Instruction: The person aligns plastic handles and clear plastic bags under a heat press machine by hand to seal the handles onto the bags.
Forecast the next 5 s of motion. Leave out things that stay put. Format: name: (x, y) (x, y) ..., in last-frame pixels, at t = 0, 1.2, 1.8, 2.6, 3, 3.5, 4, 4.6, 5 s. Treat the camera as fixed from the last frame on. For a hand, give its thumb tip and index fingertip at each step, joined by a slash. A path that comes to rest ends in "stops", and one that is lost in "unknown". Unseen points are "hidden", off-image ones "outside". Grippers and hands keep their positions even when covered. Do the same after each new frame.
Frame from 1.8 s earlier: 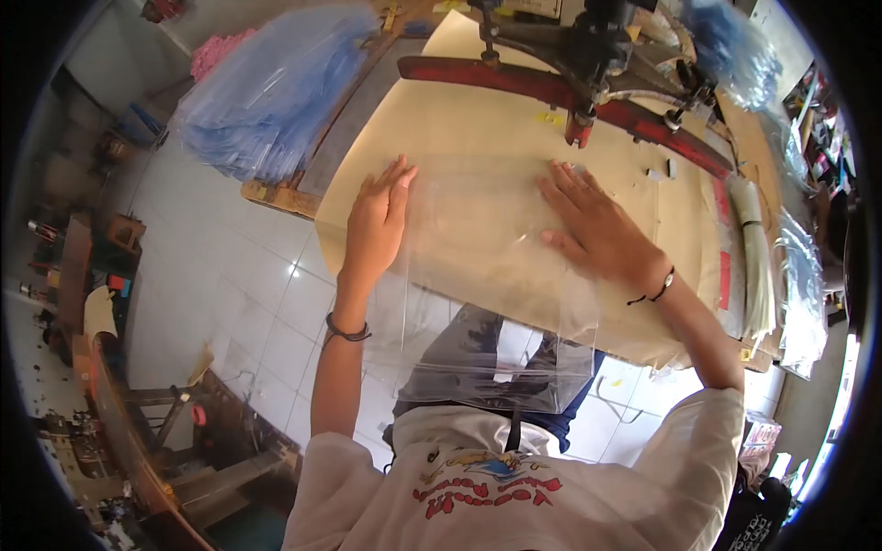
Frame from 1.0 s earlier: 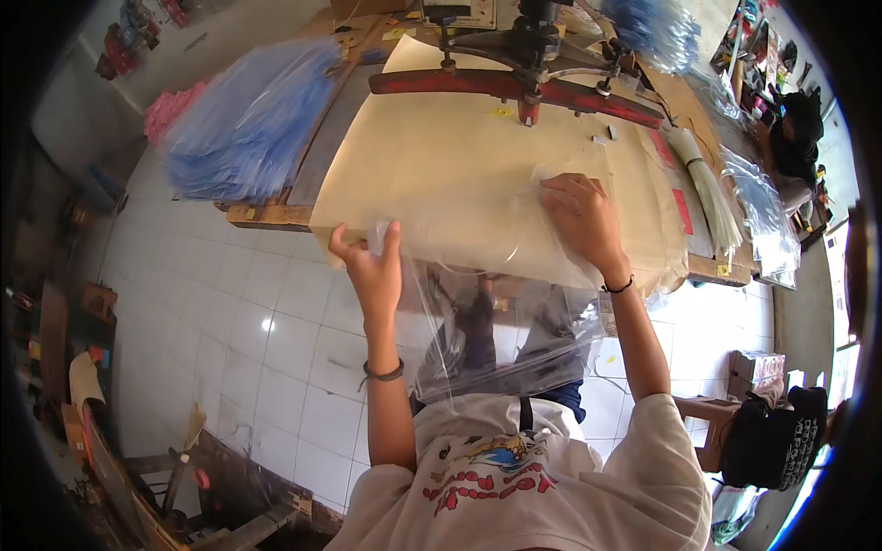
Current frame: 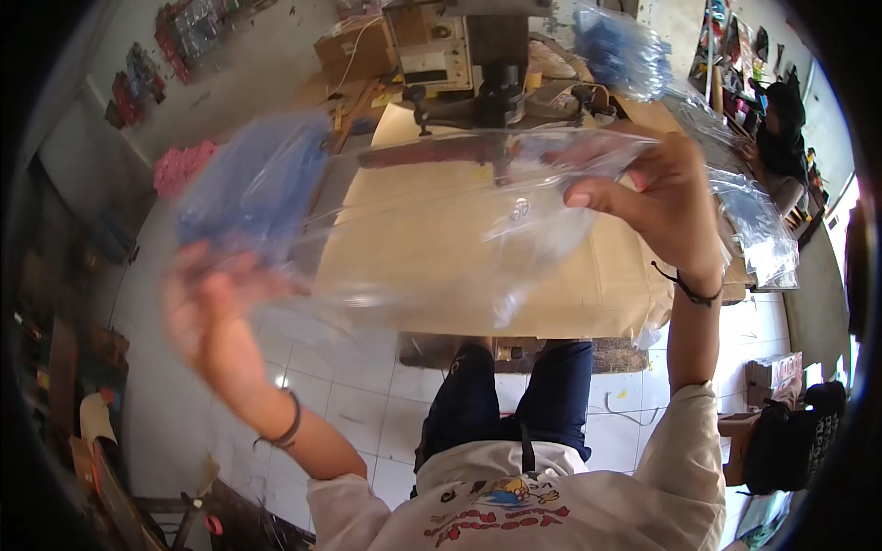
clear plastic bag: (441, 227) (420, 254) (415, 239) (485, 193) (521, 179) (522, 178) (526, 173) (529, 175) (537, 174)
left hand: (207, 274)/(203, 238) (436, 360)/(442, 353) (408, 322)/(403, 306) (422, 206)/(425, 198) (445, 179)/(447, 175) (468, 198)/(449, 167) (449, 188)/(466, 170) (481, 195)/(482, 181) (490, 194)/(493, 183)
right hand: (564, 195)/(561, 163) (524, 227)/(515, 222) (511, 208)/(500, 200) (567, 186)/(565, 175) (576, 177)/(581, 170) (568, 195)/(580, 170) (577, 189)/(567, 170) (564, 194)/(564, 172) (568, 201)/(574, 178)

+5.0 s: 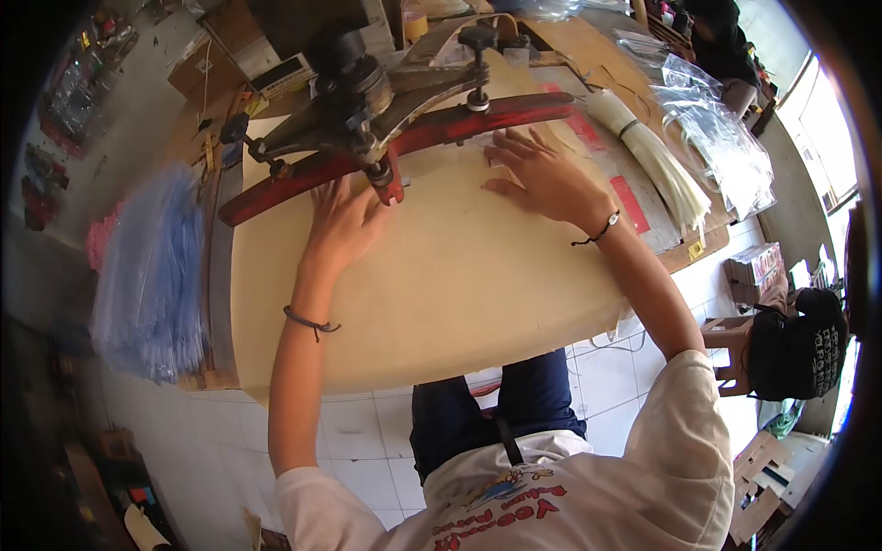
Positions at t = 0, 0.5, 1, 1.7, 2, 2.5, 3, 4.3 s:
clear plastic bag: (441, 158) (436, 158) (470, 146) (433, 161) stops
left hand: (386, 204)/(386, 186) (404, 205)/(391, 174) (482, 187)/(472, 153) (487, 182)/(484, 154) (485, 183)/(481, 155) (485, 182)/(486, 153) (487, 184)/(484, 155) (374, 208)/(373, 186)
right hand: (491, 184)/(492, 148) (488, 187)/(488, 153) (496, 191)/(497, 147) (512, 183)/(513, 135) (510, 183)/(501, 144) (512, 188)/(505, 145) (500, 186)/(494, 141) (493, 180)/(485, 151)

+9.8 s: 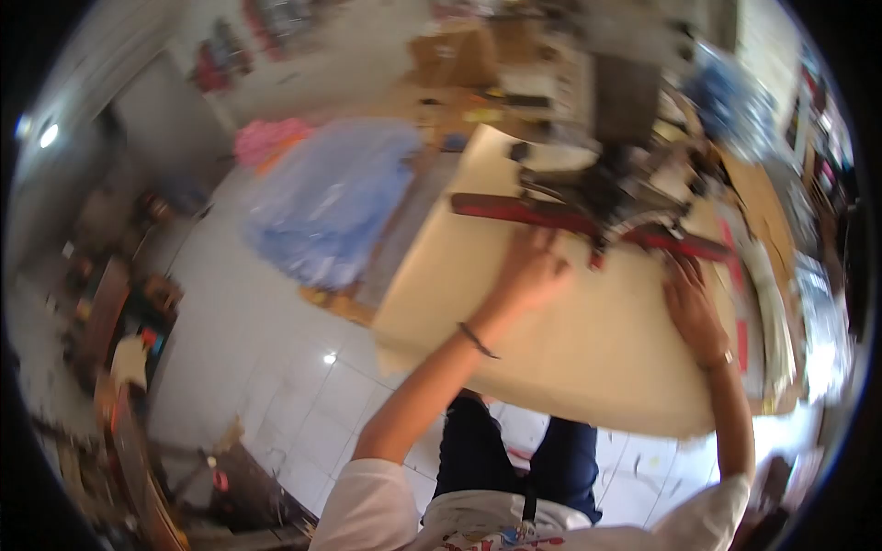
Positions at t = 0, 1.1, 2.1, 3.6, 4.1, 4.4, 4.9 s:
left hand: (564, 262)/(554, 228) (579, 263)/(573, 256) (578, 264)/(571, 257) (517, 371)/(524, 342) (509, 405)/(513, 374) (507, 419)/(511, 386) (505, 473)/(508, 456)
right hand: (671, 287)/(671, 256) (665, 287)/(673, 266) (670, 288)/(673, 263) (673, 350)/(677, 326) (668, 399)/(677, 374) (661, 408)/(676, 385) (613, 437)/(638, 417)

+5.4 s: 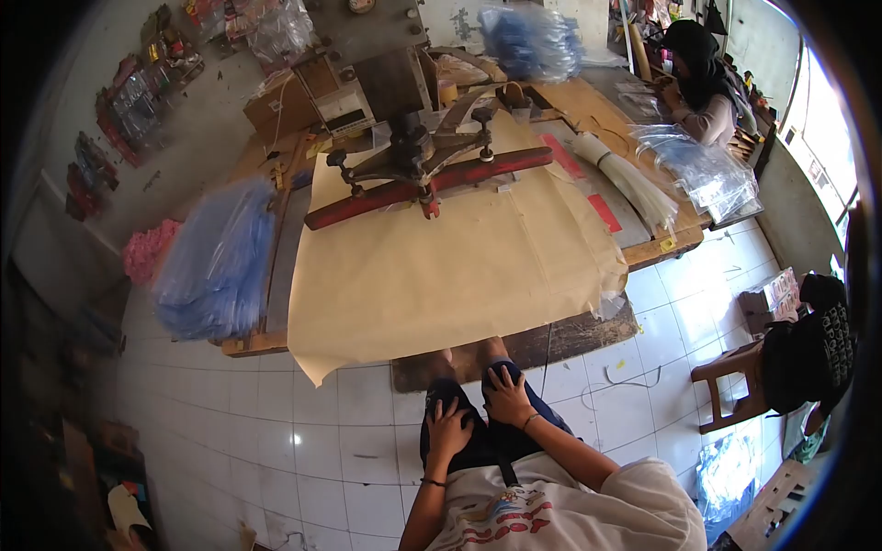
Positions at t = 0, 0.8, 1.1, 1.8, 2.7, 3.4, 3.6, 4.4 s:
right hand: (485, 409)/(485, 390) (485, 410)/(484, 395) (485, 410)/(485, 395) (485, 408)/(485, 395) (488, 395)/(487, 381) (647, 205)/(647, 199) (660, 198)/(663, 191) (687, 159)/(681, 145)

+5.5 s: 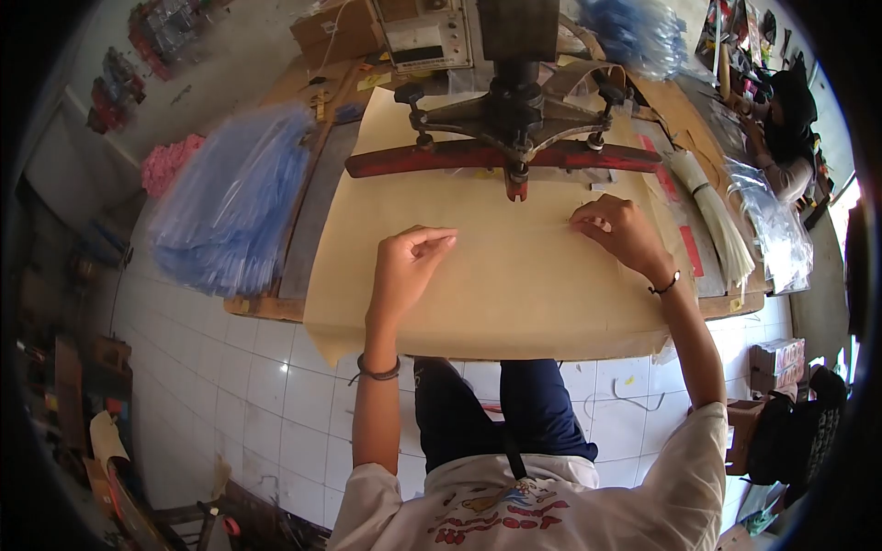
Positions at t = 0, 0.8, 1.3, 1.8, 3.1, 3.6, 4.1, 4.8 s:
clear plastic handle strip: (513, 230) (528, 219) (522, 224) (526, 226) (530, 211) stops
left hand: (451, 240)/(452, 231) (468, 225)/(481, 216) (470, 230)/(482, 217) (474, 226)/(481, 216) (476, 199)/(481, 194) stops
right hand: (579, 228)/(577, 219) (577, 224)/(571, 217) (566, 222)/(561, 217) (567, 226)/(562, 222) (569, 209)/(565, 208) (567, 207)/(562, 204) (568, 206)/(563, 204) (573, 210)/(570, 208)

